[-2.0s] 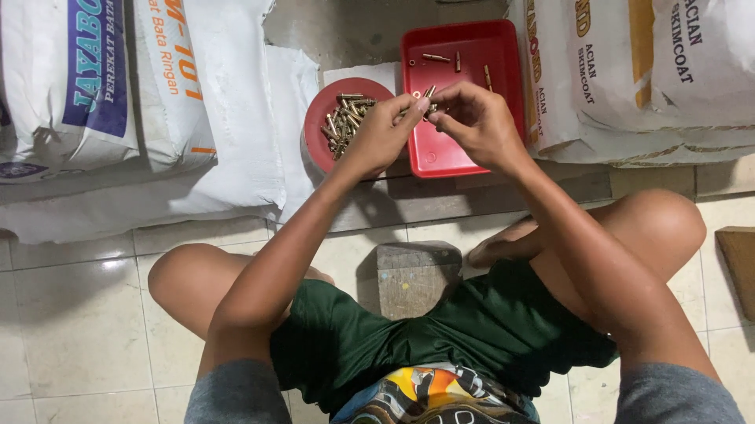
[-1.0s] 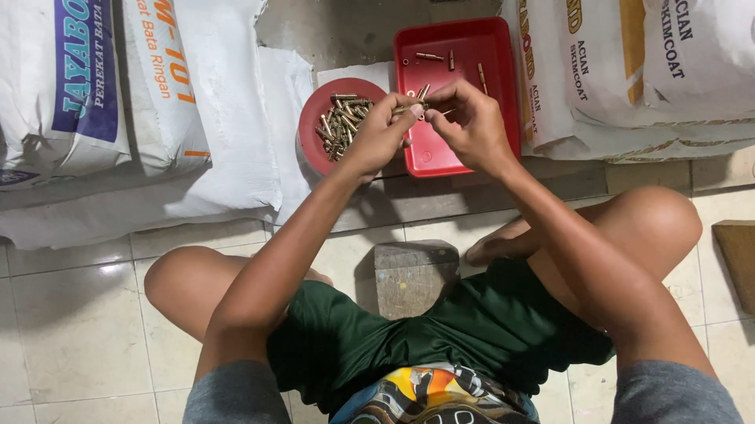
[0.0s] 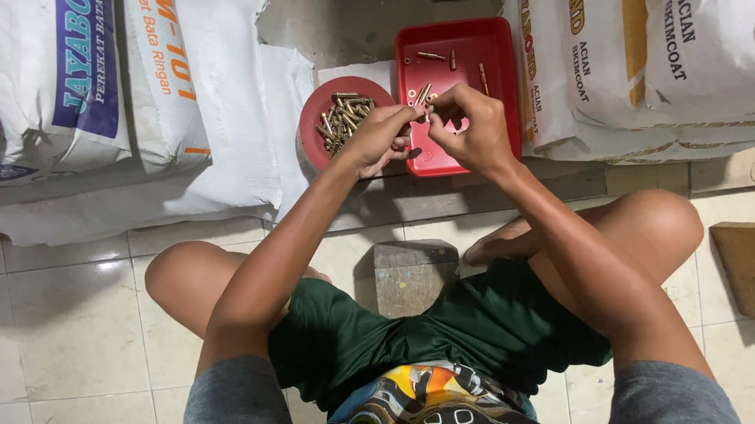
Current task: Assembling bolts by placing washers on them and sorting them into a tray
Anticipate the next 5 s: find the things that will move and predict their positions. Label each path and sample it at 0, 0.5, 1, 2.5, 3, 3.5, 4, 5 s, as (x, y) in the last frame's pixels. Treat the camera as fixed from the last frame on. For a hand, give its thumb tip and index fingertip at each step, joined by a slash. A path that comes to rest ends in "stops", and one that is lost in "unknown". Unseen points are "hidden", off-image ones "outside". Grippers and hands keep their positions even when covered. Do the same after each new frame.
brass anchor bolt: (415, 114) (406, 117) (411, 114) (420, 109) (430, 105) (439, 96) (414, 62) (414, 62)
left hand: (422, 109)/(428, 116) (425, 111)/(420, 119) (421, 106)/(426, 117) (421, 103)/(434, 112) (417, 108)/(427, 97) (424, 99)/(430, 86) (393, 75)/(392, 54) (353, 151)/(354, 135)
right hand: (432, 114)/(435, 103) (446, 94)/(448, 97) (428, 115)/(426, 105) (455, 95)/(451, 82) (447, 101)/(442, 98) (463, 84)/(458, 100) (468, 73)/(479, 49) (367, 148)/(369, 134)

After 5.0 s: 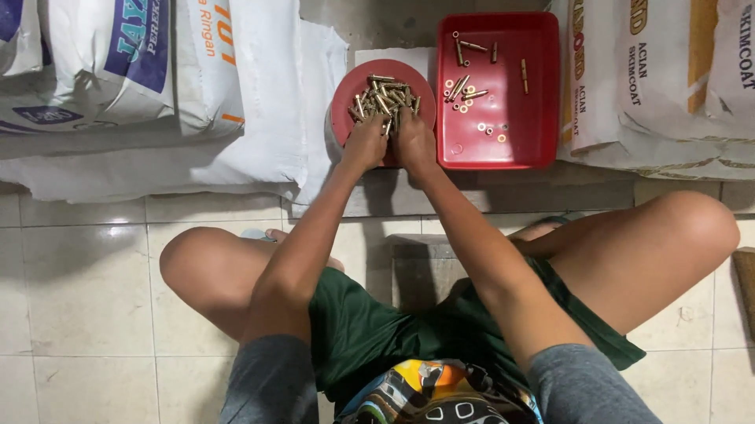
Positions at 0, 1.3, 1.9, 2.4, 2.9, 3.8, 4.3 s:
left hand: (385, 134)/(386, 119) (475, 101)/(476, 93) (463, 110)/(469, 109) stops
right hand: (399, 133)/(403, 119) (490, 89)/(489, 97) (480, 107)/(474, 106) (483, 104)/(478, 91) (481, 108)/(476, 90) (478, 108)/(478, 106) (480, 103)/(476, 104)

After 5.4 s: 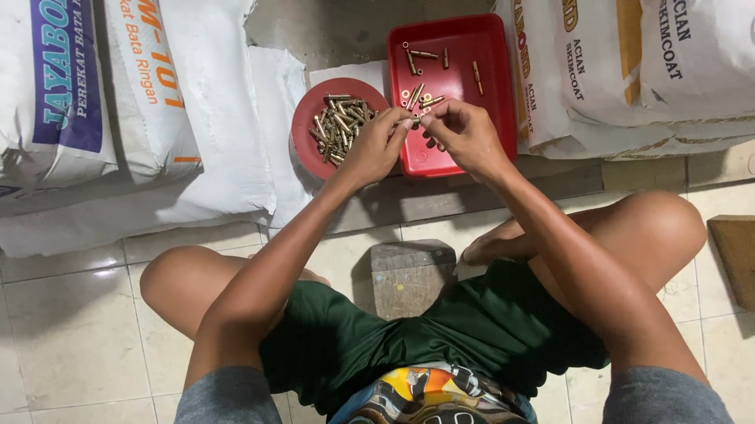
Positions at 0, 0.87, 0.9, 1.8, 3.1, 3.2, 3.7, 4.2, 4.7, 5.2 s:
left hand: (409, 123)/(416, 122) (422, 129)/(422, 116) (423, 130)/(423, 116) (424, 130)/(423, 116) (423, 116)/(422, 118) (423, 118)/(424, 119) (417, 120)/(421, 119) (414, 127)/(421, 124) (419, 126)/(425, 121) (423, 121)/(427, 120)
right hand: (426, 122)/(427, 120) (427, 118)/(423, 127) (427, 120)/(423, 133) (427, 120)/(422, 125) (423, 131)/(420, 104) (423, 129)/(420, 109) (429, 127)/(418, 119) (425, 130)/(417, 120) (429, 131)/(427, 115) (453, 104)/(450, 95)

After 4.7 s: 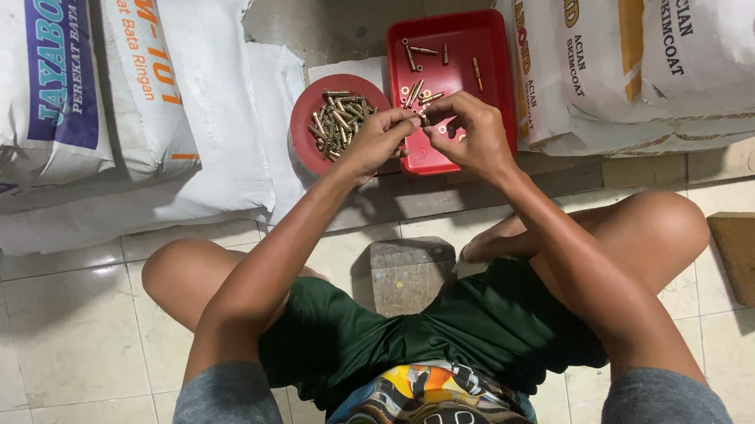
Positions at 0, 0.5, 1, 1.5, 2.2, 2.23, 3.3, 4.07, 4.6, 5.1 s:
brass anchor bolt: (414, 119) (411, 118) (417, 124) (439, 101) (447, 52) stops
brass anchor bolt: hidden hidden hidden hidden hidden hidden (401, 115) (413, 130) stops
left hand: (419, 122)/(425, 117) (423, 117)/(427, 116) (408, 127)/(424, 107) (414, 110)/(423, 84) (354, 129)/(356, 114) (354, 133)/(356, 117) (404, 100)/(413, 105) (424, 137)/(428, 134) (418, 139)/(421, 138) (419, 138)/(421, 137)
right hand: (429, 128)/(427, 111) (453, 100)/(450, 91) (426, 126)/(423, 114) (459, 97)/(456, 95) (386, 148)/(377, 139) (382, 145)/(373, 134) (414, 119)/(420, 108) (428, 122)/(427, 124) (422, 133)/(420, 125) (427, 128)/(427, 125)

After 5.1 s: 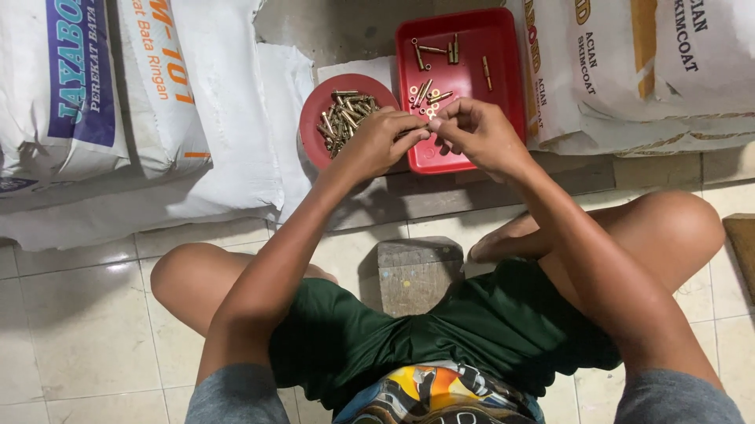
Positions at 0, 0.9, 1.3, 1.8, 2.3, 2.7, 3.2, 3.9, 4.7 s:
left hand: (426, 135)/(428, 134) (416, 120)/(420, 136) (425, 133)/(422, 122) (426, 134)/(420, 123) (423, 132)/(419, 121) (425, 135)/(420, 124) (423, 131)/(419, 120) (425, 120)/(431, 112) (426, 121)/(429, 116)
right hand: (434, 125)/(434, 122) (430, 130)/(430, 116) (435, 126)/(433, 116) (438, 121)/(433, 126) (438, 123)/(433, 113) (436, 125)/(432, 128) (433, 126)/(430, 108) (433, 125)/(433, 104) (428, 132)/(428, 101)

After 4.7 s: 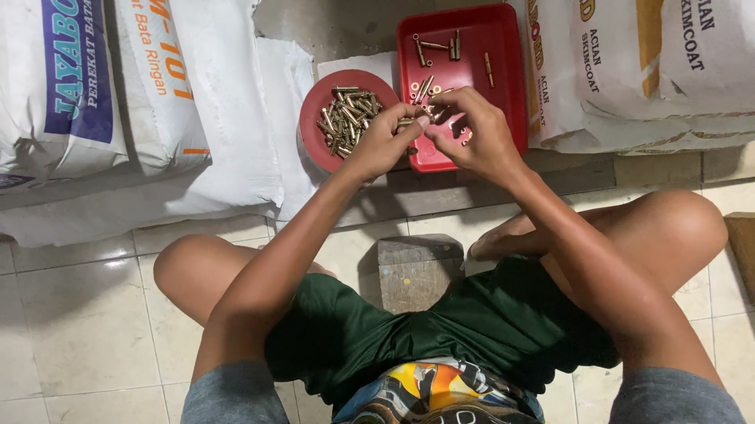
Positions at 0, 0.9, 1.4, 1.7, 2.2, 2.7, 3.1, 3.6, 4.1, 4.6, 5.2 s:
brass anchor bolt: (412, 120) (417, 130) (415, 126) (414, 129) (408, 116) (416, 120) (420, 118) (416, 119) (428, 116) (445, 111) (459, 100)
left hand: (429, 118)/(432, 113) (428, 123)/(431, 132) (430, 136)/(430, 119) (429, 131)/(429, 126) (425, 111)/(427, 110) (434, 118)/(438, 121) (429, 113)/(434, 125) (438, 121)/(438, 117) (419, 112)/(430, 101) (422, 112)/(430, 105) (378, 98)/(377, 78)
right hand: (430, 129)/(431, 98) (432, 125)/(423, 117) (437, 126)/(434, 123) (439, 125)/(433, 117) (447, 111)/(443, 90) (435, 127)/(434, 112) (430, 126)/(437, 114) (442, 124)/(443, 116) (439, 122)/(433, 103) (464, 107)/(458, 114) (485, 81)/(480, 76)

